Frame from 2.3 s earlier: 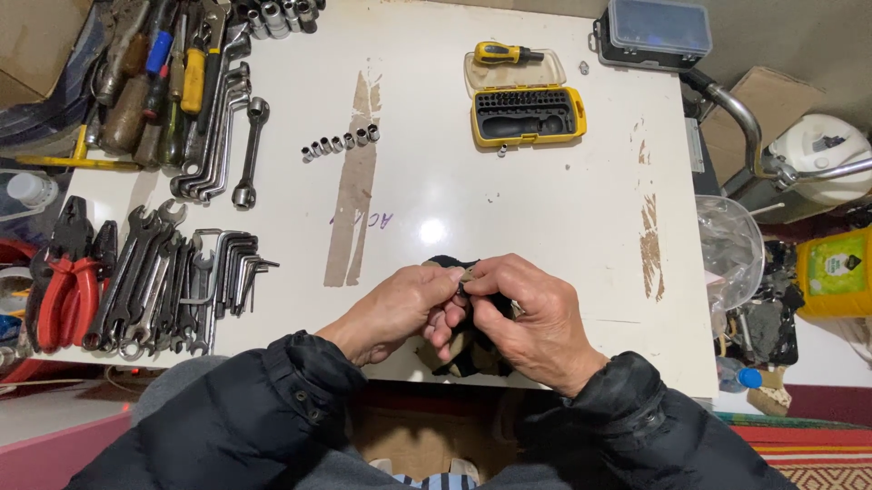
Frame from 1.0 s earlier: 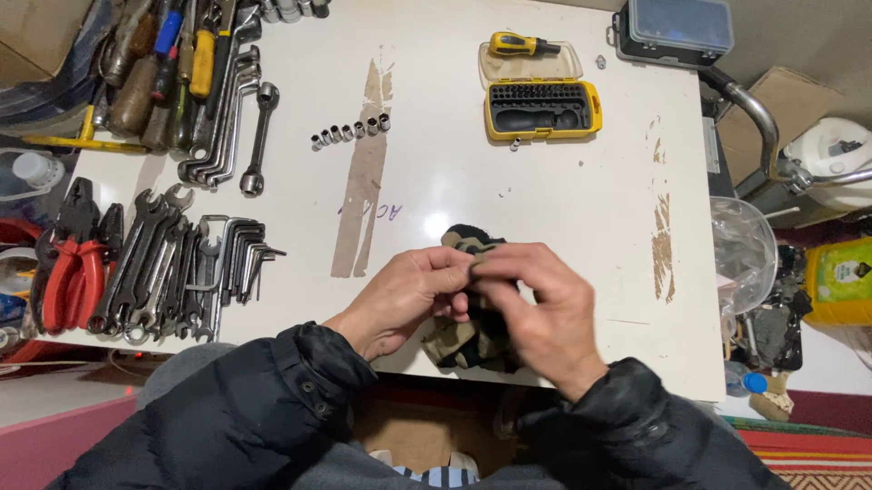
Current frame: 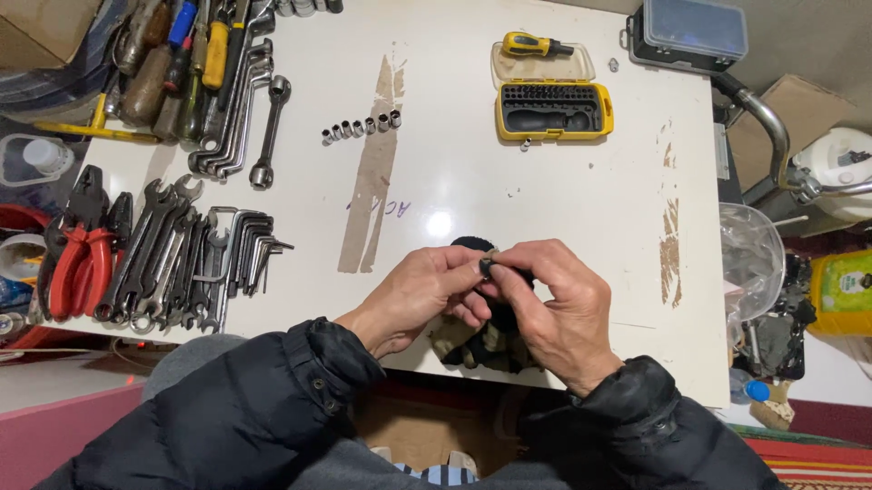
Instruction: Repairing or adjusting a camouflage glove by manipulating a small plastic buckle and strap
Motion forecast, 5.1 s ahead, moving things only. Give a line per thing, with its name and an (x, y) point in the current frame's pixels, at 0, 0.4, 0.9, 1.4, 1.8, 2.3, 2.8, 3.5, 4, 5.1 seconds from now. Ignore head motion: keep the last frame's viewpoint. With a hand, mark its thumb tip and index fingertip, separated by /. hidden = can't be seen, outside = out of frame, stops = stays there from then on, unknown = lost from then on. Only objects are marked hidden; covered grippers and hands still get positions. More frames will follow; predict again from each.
small metal socket: (484, 269) (486, 270) (490, 270) (489, 264) hidden hidden hidden hidden hidden (488, 253)
left hand: (484, 265)/(498, 271) (480, 265)/(493, 266) (483, 263)/(498, 262) (485, 258)/(503, 259) (485, 262)/(502, 259) (488, 264)/(502, 259) (482, 257)/(501, 258) (487, 260)/(488, 259) (479, 276)/(484, 278) (484, 249)/(485, 251)
right hand: (495, 264)/(493, 259) (493, 268)/(490, 268) (512, 255)/(506, 251) (509, 257)/(506, 248) (509, 259)/(503, 254) (509, 259)/(504, 255) (501, 263)/(496, 259) (508, 260)/(493, 248) (495, 285)/(491, 279) (507, 262)/(509, 243)

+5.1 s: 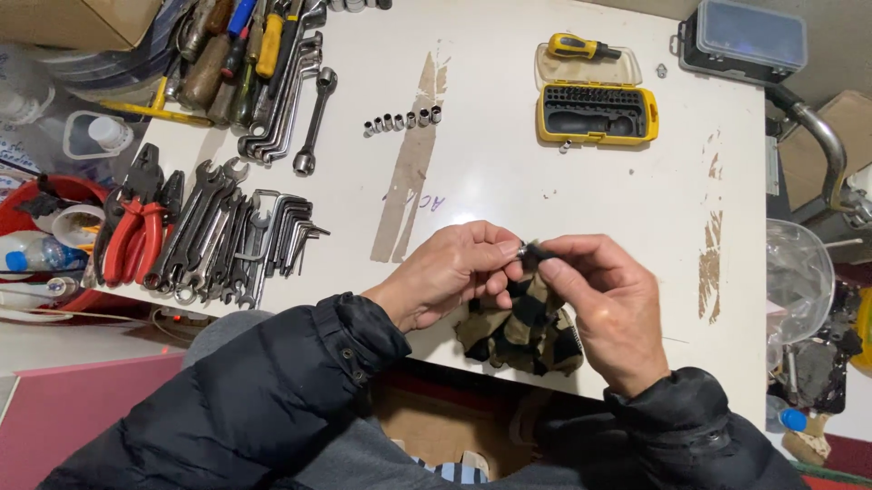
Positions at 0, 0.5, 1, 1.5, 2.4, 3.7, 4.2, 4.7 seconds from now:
small metal socket: (522, 250) (523, 259) (526, 276) (524, 271) (522, 263) hidden hidden hidden
left hand: (518, 246)/(518, 250) (521, 254)/(521, 255) (522, 269)/(522, 268) (516, 261)/(519, 265) (515, 258)/(530, 263) stops
right hand: (541, 261)/(544, 241) (536, 270)/(536, 257) (534, 285)/(531, 267) (526, 275)/(520, 260) (550, 261)/(546, 247) (526, 270)/(517, 259) (529, 268)/(522, 257) (539, 260)/(529, 249)

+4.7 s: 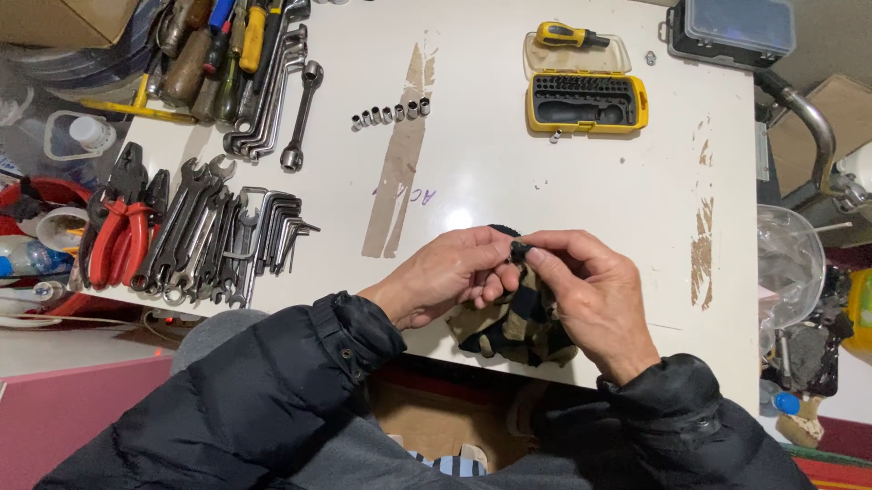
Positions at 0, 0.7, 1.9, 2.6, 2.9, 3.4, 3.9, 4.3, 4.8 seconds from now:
camouflage cloth: (518, 316) (506, 319) (503, 320) (501, 315) (500, 315) (502, 318) (502, 319) (511, 316) (510, 316)
left hand: (507, 248)/(521, 254) (504, 252)/(518, 256) (506, 251)/(525, 254) (510, 244)/(522, 250) (512, 240)/(523, 239) (515, 247)/(529, 239) (511, 249)/(530, 239) (518, 254)/(533, 253) (511, 241)/(514, 237)
right hand: (532, 252)/(522, 240) (527, 250)/(518, 245) (530, 249)/(518, 247) (529, 250)/(519, 241) (524, 255)/(516, 250) (537, 247)/(532, 244) (535, 249)/(528, 246) (545, 244)/(543, 234) (527, 253)/(529, 238)

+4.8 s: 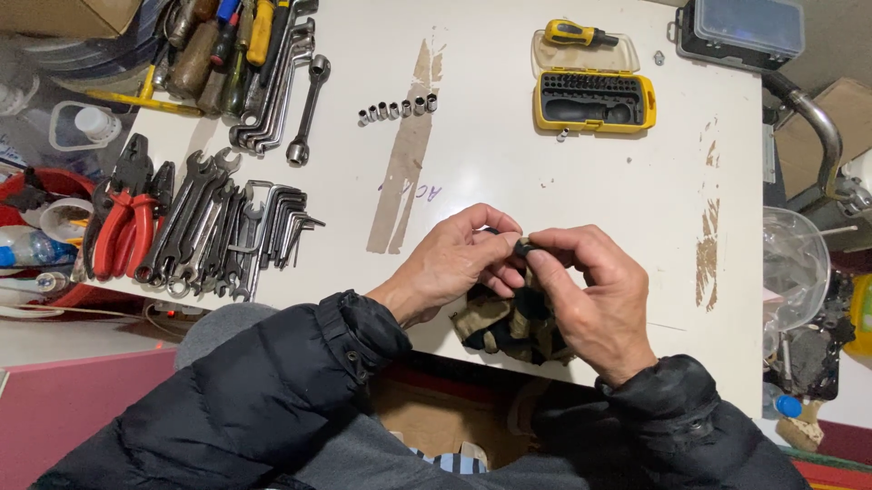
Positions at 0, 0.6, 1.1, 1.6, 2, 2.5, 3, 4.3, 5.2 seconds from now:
left hand: (517, 238)/(519, 234) (522, 243)/(520, 213) (527, 256)/(524, 222) (532, 260)/(533, 222) (521, 247)/(527, 221) (520, 248)/(526, 228) (518, 250)/(525, 229) (516, 250)/(530, 238) (517, 243)/(533, 233)
right hand: (533, 250)/(535, 236) (540, 250)/(537, 236) (543, 251)/(536, 238) (546, 246)/(541, 236) (536, 247)/(534, 237) (532, 249)/(530, 243) (534, 249)/(532, 243) (533, 250)/(530, 242) (552, 241)/(548, 231)

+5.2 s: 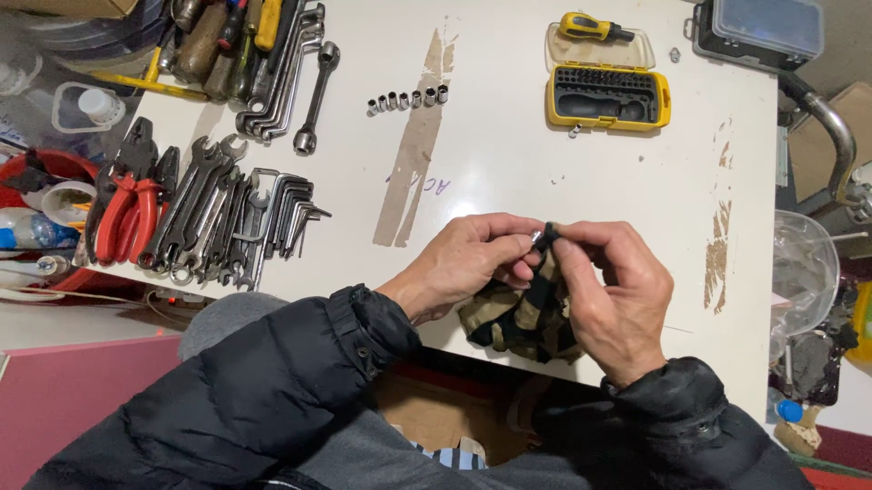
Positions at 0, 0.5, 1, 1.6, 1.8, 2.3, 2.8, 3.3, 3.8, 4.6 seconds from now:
left hand: (528, 240)/(543, 231) (532, 242)/(547, 236) (530, 239)/(547, 233) (531, 247)/(542, 243) (529, 241)/(540, 235) (531, 242)/(543, 240) (528, 245)/(537, 246) stops
right hand: (565, 239)/(562, 229) (555, 240)/(552, 231) (555, 240)/(553, 229) (553, 245)/(553, 234) (553, 245)/(552, 235) (552, 244)/(551, 235) (546, 248)/(538, 247) (558, 245)/(549, 231) (549, 249)/(553, 235) (549, 245)/(547, 240)

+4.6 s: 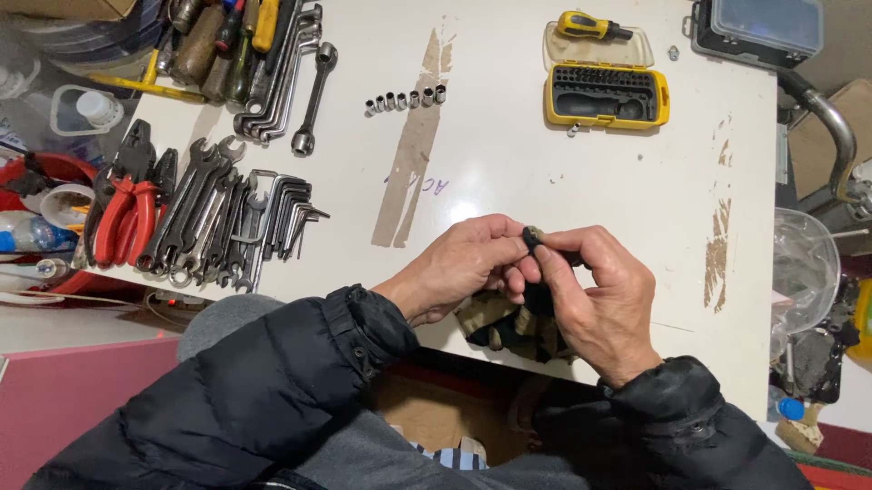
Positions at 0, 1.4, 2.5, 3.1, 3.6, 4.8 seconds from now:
left hand: (527, 245)/(538, 248) (521, 247)/(525, 242) (516, 255)/(522, 256) (523, 246)/(529, 242) (521, 242)/(518, 270) (528, 247)/(524, 254)
right hand: (546, 244)/(544, 240) (540, 251)/(536, 234) (531, 268)/(532, 249) (543, 255)/(555, 230) (537, 265)/(536, 250) (544, 259)/(554, 232)

